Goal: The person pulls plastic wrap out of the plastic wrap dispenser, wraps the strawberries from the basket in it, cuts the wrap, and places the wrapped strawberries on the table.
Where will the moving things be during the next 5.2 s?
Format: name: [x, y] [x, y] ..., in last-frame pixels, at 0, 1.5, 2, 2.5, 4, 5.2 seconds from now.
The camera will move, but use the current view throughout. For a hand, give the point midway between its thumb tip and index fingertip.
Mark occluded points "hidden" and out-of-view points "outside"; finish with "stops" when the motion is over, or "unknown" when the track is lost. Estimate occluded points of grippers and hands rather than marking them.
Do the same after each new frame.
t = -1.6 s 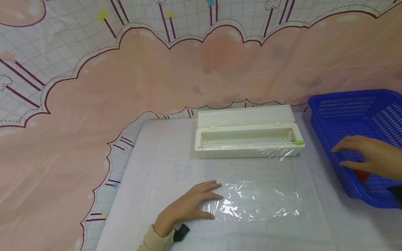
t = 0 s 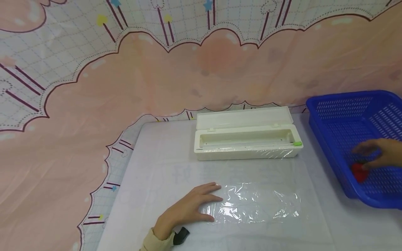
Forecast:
red strawberry: [360, 172] hidden [358, 164] [354, 156] [335, 147] [305, 162]

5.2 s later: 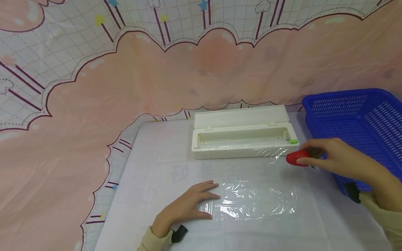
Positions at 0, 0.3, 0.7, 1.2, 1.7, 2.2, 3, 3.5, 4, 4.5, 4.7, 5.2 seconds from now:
red strawberry: [298, 158] [287, 163] [273, 172] [259, 183] [250, 191] [247, 199] stops
right hand: [294, 158] [282, 164] [268, 173] [253, 185] [244, 194] [242, 201] [241, 202] [244, 196] [258, 191] [268, 192] [271, 197] [278, 205]

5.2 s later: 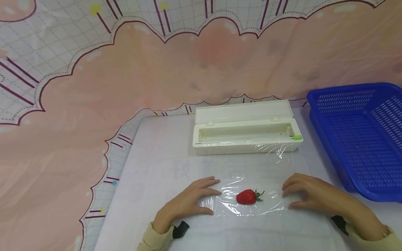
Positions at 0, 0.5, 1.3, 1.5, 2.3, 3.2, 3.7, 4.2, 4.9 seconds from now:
clear plastic wrap sheet: [250, 191] [250, 191] [248, 187] [247, 187] [249, 191] [249, 189] [249, 189] [249, 189] [248, 181]
right hand: [281, 203] [284, 207] [284, 202] [284, 201] [285, 201] [289, 204] [288, 205] [288, 204] [288, 192]

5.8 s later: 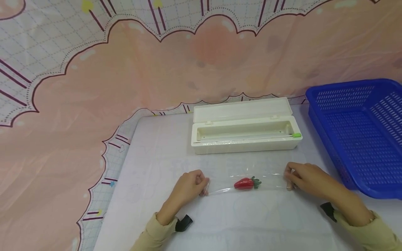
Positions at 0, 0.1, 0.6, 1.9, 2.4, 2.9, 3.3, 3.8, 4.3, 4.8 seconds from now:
red strawberry: [245, 184] [245, 184] [244, 181] [243, 178] [243, 177] [243, 177] [244, 176] [243, 176] [242, 174] [242, 169]
clear plastic wrap sheet: [247, 181] [247, 181] [246, 178] [244, 175] [245, 174] [245, 173] [245, 172] [244, 171] [244, 170] [243, 167]
left hand: [203, 183] [203, 182] [203, 181] [205, 179] [205, 179] [220, 176] [234, 179] [235, 178] [237, 176] [238, 172]
right hand: [280, 178] [280, 178] [279, 178] [274, 178] [275, 178] [267, 175] [250, 176] [243, 178] [243, 176] [241, 172]

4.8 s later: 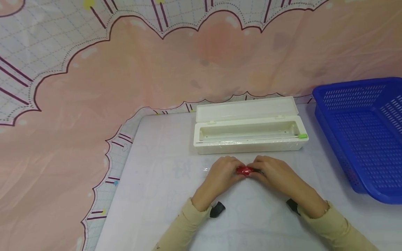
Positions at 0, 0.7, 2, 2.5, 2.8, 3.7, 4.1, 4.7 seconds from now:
red strawberry: [246, 170] [246, 163] [246, 161] [245, 160] [245, 160] [248, 159] stops
clear plastic wrap sheet: [247, 168] [247, 161] [247, 160] [246, 160] [247, 160] stops
left hand: [241, 173] [242, 164] [241, 160] [240, 159] [243, 159] stops
right hand: [244, 172] [244, 164] [246, 160] [246, 160] [246, 160] [242, 160] [242, 162] [243, 164]

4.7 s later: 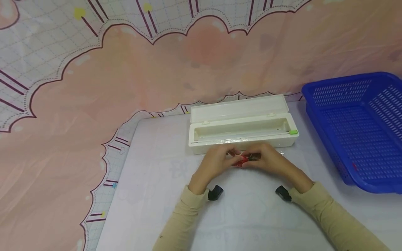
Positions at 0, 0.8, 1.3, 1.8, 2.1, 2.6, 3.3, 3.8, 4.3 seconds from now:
clear plastic wrap sheet: [243, 158] [248, 159] [210, 164] [210, 162] [208, 162] [207, 156] [250, 157] stops
green sliding cutter: [293, 132] [293, 132] [297, 131] [295, 133] [292, 133] [285, 133] [275, 134] hidden hidden
left hand: [237, 157] [276, 137] [292, 131] [290, 134] [287, 133] [272, 135] [266, 138] [273, 136] unknown
right hand: [236, 162] [241, 162] [245, 163] [248, 161] [246, 161] [243, 159] [246, 158] stops

